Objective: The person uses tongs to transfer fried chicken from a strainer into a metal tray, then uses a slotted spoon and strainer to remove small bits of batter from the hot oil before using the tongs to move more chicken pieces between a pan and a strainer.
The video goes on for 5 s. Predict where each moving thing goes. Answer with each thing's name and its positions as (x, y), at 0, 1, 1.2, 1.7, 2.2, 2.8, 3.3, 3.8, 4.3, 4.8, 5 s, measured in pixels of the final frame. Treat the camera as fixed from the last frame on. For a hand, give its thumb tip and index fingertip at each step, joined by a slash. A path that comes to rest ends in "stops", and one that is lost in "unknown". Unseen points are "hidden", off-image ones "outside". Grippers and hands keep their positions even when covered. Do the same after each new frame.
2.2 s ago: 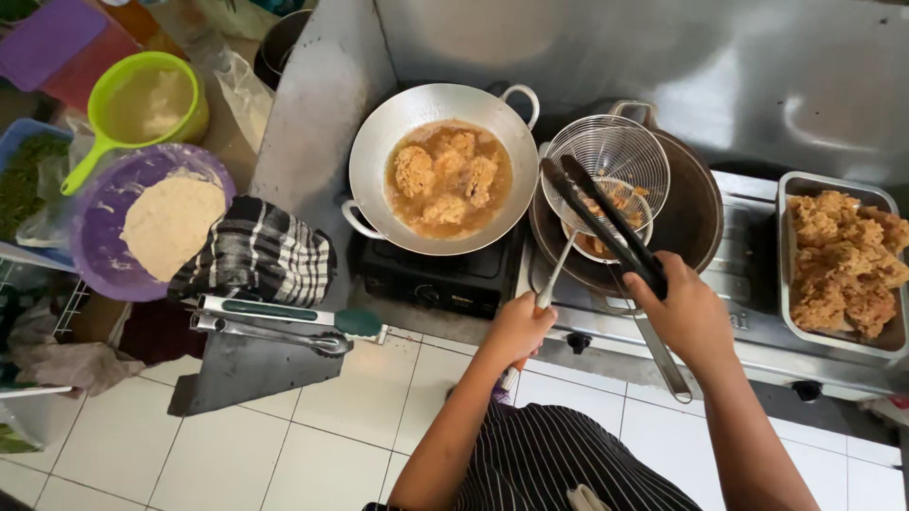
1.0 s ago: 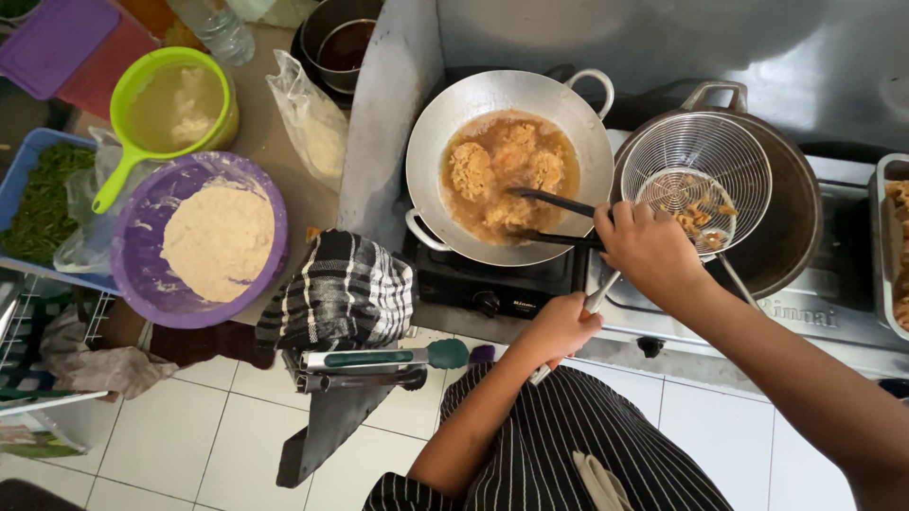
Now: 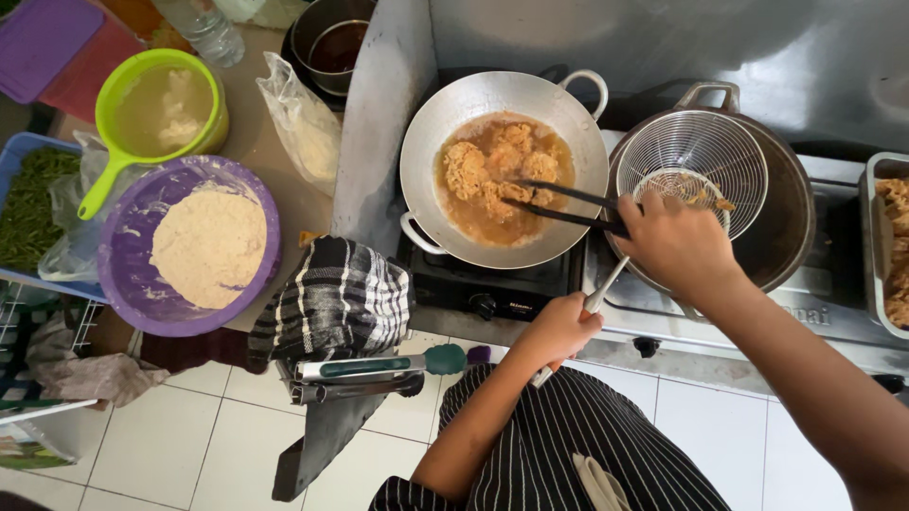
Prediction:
black tongs: (582, 207) (576, 211) (576, 213) (583, 209) (657, 202) (693, 201) (773, 202) (749, 196) (718, 175) (667, 203) (617, 223)
wire spider strainer with long handle: (692, 182) (693, 181) (695, 179) (691, 174) (695, 165) (705, 165) (701, 147) (691, 144) (592, 128) (489, 108) (471, 106)
fried chicken piece: (504, 199) (503, 202) (496, 210) (502, 201) (559, 170) (611, 148) (704, 141) (679, 142) (590, 123) (487, 103) (469, 102)
left hand: (603, 319)/(588, 322) (604, 320)/(589, 323) (604, 320)/(590, 322) (605, 317)/(591, 321) (607, 310)/(592, 315) (613, 311)/(601, 315) (616, 305)/(603, 310) (612, 311)/(600, 318) (551, 310)/(544, 312) (491, 292)/(486, 300) (480, 291)/(477, 298)
right hand: (614, 244)/(636, 212) (613, 238)/(629, 210) (607, 238)/(622, 216) (628, 234)/(640, 227) (709, 243)/(713, 227) (741, 253)/(741, 243) (808, 255)/(816, 253) (779, 249)/(801, 235) (743, 231)/(778, 209) (687, 252)/(727, 231) (633, 272)/(674, 241)

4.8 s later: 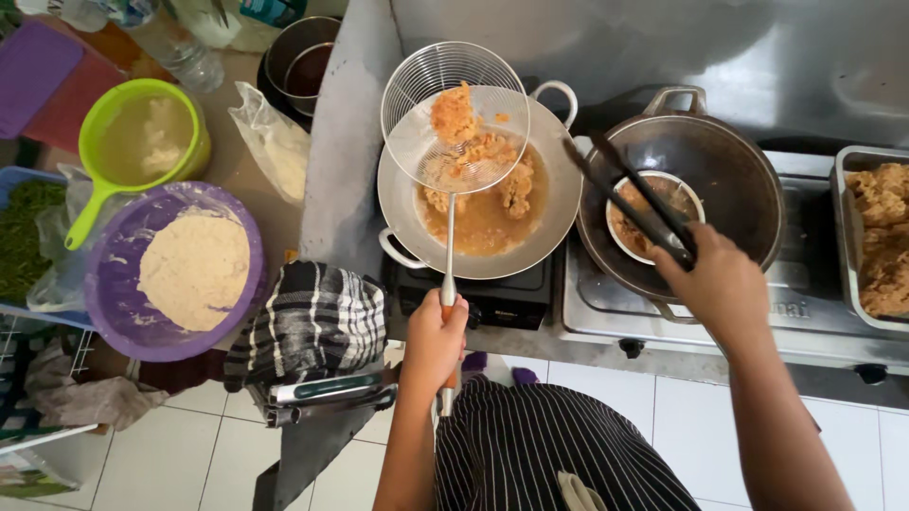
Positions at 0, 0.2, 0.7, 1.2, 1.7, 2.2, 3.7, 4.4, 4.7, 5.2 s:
black tongs: (635, 203) (588, 225) (537, 238) (536, 239) (551, 237) (570, 244) (544, 223) (534, 212) (582, 195) (541, 208)
wire spider strainer with long handle: (454, 118) (437, 117) (432, 118) (434, 121) (430, 124) (430, 126) (476, 140) (445, 141) (424, 141) (428, 124)
fried chicken piece: (453, 114) (435, 113) (434, 118) (434, 120) (430, 123) (430, 125) (481, 127) (449, 137) (427, 137) (430, 120)
fried chicken piece: (517, 186) (517, 186) (517, 186) (507, 187) (510, 179) (516, 183) (470, 151) (426, 164) (409, 162) (411, 147)
left hand: (466, 298)/(462, 306) (455, 297)/(453, 304) (444, 298)/(441, 308) (445, 301)/(442, 309) (445, 299)/(442, 304) (451, 299)/(447, 306) (482, 328)/(473, 333) (466, 327)/(464, 330) (452, 323)/(452, 326) (449, 306)/(448, 311)
right hand: (656, 250)/(693, 228) (606, 272)/(644, 240) (544, 281)/(587, 264) (543, 276)/(581, 265) (564, 272)/(600, 269) (585, 285)/(619, 278) (570, 273)/(602, 241) (561, 267)/(595, 229) (600, 249)/(637, 234) (563, 251)/(597, 219)

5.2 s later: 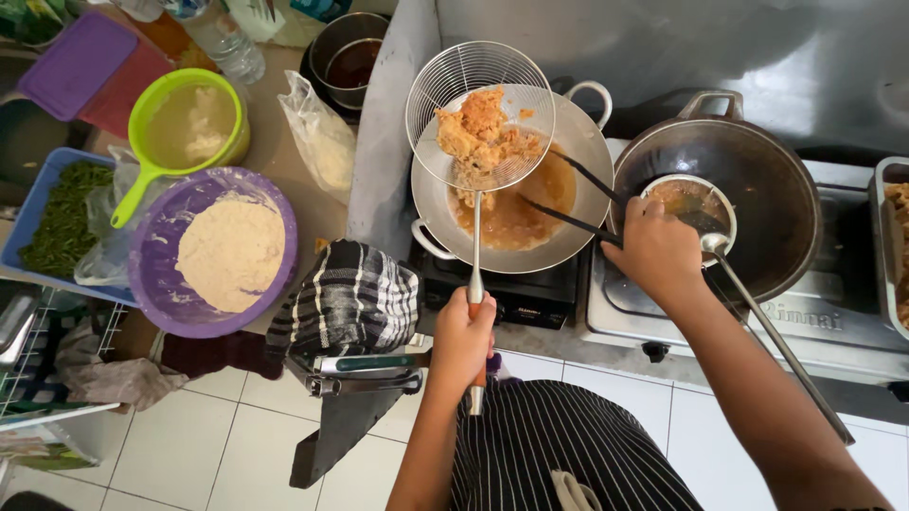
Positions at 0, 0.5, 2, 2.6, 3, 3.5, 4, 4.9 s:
black tongs: (584, 204) (572, 204) (587, 119) (579, 117) (590, 132) (592, 138) (596, 154) (650, 155)
wire spider strainer with long handle: (480, 116) (479, 115) (474, 119) (477, 121) (477, 119) (476, 119) (475, 123) (470, 132)
fried chicken piece: (483, 112) (482, 111) (476, 116) (478, 116) (479, 115) (479, 115) (478, 118) (471, 129)
fried chicken piece: (518, 148) (518, 148) (518, 148) (522, 147) (525, 154) (535, 161) (539, 174) (569, 186)
right hand: (605, 249)/(642, 217) (595, 246)/(621, 195) (640, 124)/(616, 80) (624, 119)/(595, 83) (643, 138)/(619, 97) (636, 149)/(611, 103) (643, 162)/(633, 121) (691, 172)/(682, 126)

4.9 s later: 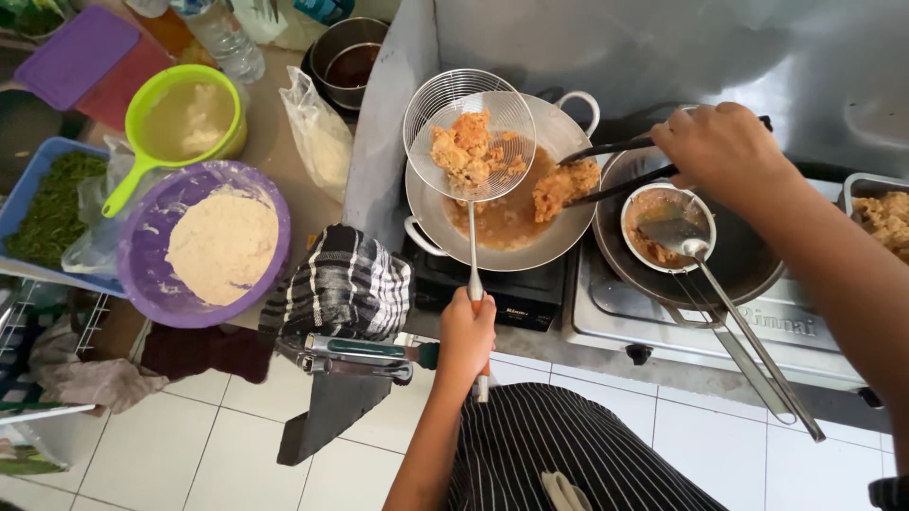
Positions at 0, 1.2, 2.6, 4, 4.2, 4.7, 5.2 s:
black tongs: (639, 163) (658, 128) (649, 149) (521, 231) (519, 229) (537, 233) (566, 239)
wire spider strainer with long handle: (470, 135) (490, 144) (474, 142) (475, 126) stops
fried chicken piece: (472, 132) (494, 142) (477, 139) (479, 124) stops
fried chicken piece: (454, 158) (475, 166) (460, 165) (460, 149) stops
fried chicken piece: (564, 187) (553, 145) (515, 147) (520, 129) stops
fried chicken piece: (466, 187) (466, 187) (466, 187) (466, 187) (466, 187) (487, 195) (520, 192)
right hand: (677, 180)/(670, 137) (711, 165)/(709, 89) (702, 187)/(707, 117) (527, 263)/(563, 250) (527, 259)/(559, 252) (550, 264)/(580, 255) (587, 274)/(620, 268)

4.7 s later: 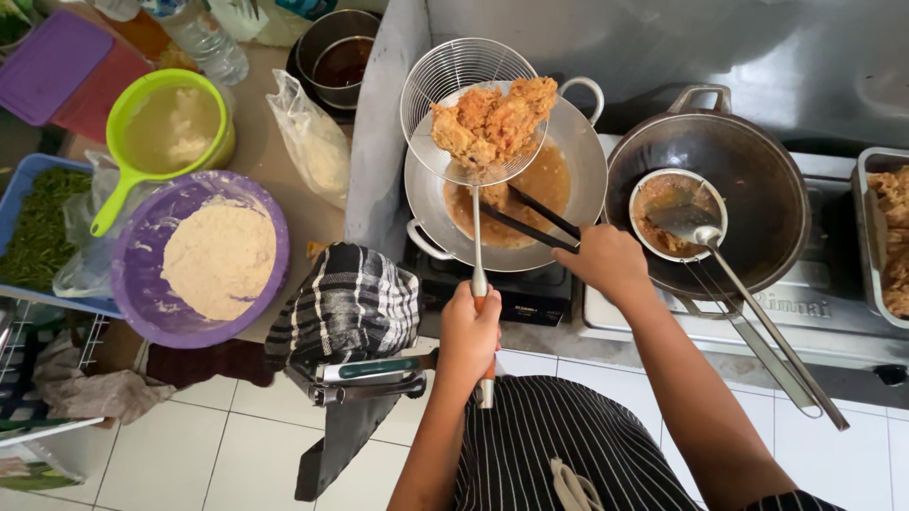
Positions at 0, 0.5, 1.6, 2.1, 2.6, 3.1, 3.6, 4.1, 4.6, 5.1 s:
black tongs: (540, 224) (571, 229) (648, 205) (627, 164) (615, 154) (612, 150) (615, 157) (615, 157) (589, 152) (485, 165)
wire spider strainer with long handle: (474, 112) (472, 115) (471, 125) (506, 128) (525, 130) (528, 137) (516, 137) (509, 139) (492, 148) (467, 156)
fried chicken piece: (479, 109) (477, 112) (475, 121) (511, 127) hidden hidden hidden hidden hidden hidden
fried chicken piece: (457, 138) (456, 138) (457, 148) (493, 152) (506, 151) (509, 159) (500, 161) (493, 164) (477, 174) (452, 175)
fried chicken piece: (520, 114) (518, 116) (514, 128) (553, 142) (572, 138) (574, 143) (563, 146) (555, 147) (538, 151) (512, 156)
fried chicken piece: (487, 192) (521, 187) (589, 131) (549, 92) (529, 97) (521, 112) (507, 114) (499, 118) (478, 130) (446, 143)
left hand: (497, 290)/(495, 295) (497, 290)/(494, 295) (499, 290)/(494, 299) (521, 303)/(517, 308) (531, 310)/(521, 315) (535, 316)/(527, 324) (529, 314)/(522, 322) (525, 315)/(517, 325) (516, 319)/(509, 330) (502, 322)/(496, 331)
right hand: (555, 256)/(585, 245) (594, 265)/(628, 256) (665, 249)/(703, 234) (648, 217)/(696, 184) (635, 205)/(680, 179) (637, 206)/(686, 175) (645, 211)/(680, 194) (643, 213)/(675, 184) (615, 221)/(655, 135) (555, 226)/(522, 133)

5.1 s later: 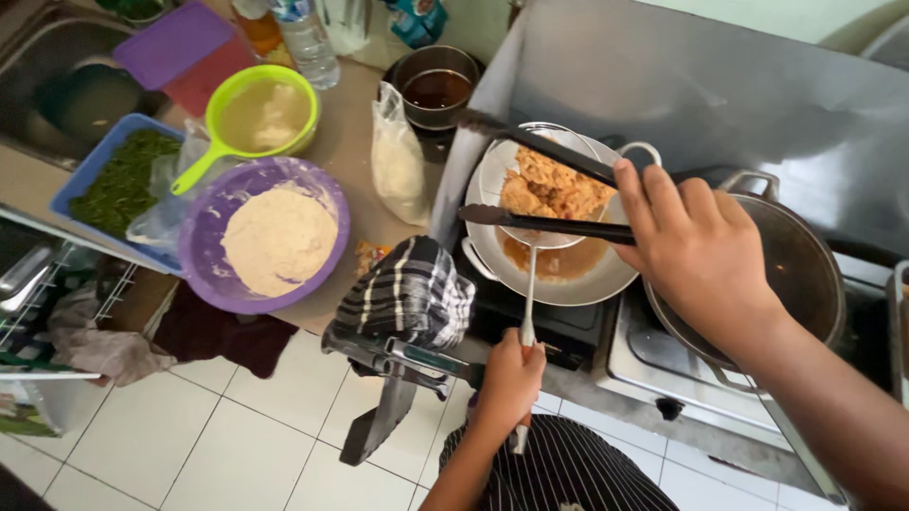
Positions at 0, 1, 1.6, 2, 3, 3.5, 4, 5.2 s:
black tongs: (568, 192) (405, 204) (424, 215) (484, 237) stops
wire spider strainer with long handle: (541, 185) (539, 185) (549, 185) (559, 188) (637, 200) (684, 221) (685, 224) (681, 212)
fried chicken piece: hidden hidden hidden hidden (632, 193) (682, 217) (682, 221) (679, 209)
fried chicken piece: (523, 199) (520, 186) (531, 197) (536, 186) (616, 219) (662, 237) (664, 242) (659, 229)
fried chicken piece: (582, 193) (583, 188) (593, 190) (603, 195) (678, 212) (726, 235) (726, 239) (722, 227)
fried chicken piece: (541, 165) (542, 156) (553, 158) (561, 163) (643, 176) (692, 197) (693, 201) (689, 188)
slotted metal spatula: hidden hidden (720, 292) (720, 292) (720, 292) (724, 288) (788, 279) (802, 288)
left hand: (543, 344)/(534, 352) (543, 338)/(534, 348) (539, 341)/(533, 348) (539, 341)/(535, 346) (606, 365)/(599, 369) (639, 384)/(631, 391) (640, 389)/(634, 393) (635, 373)/(627, 380)
right hand: (632, 254)/(628, 164) (453, 197)/(398, 157) (448, 227)/(390, 187) (523, 235)/(503, 180) (816, 384)/(820, 369) (792, 411)/(798, 399) (827, 395)/(817, 397) (758, 415)/(765, 430)

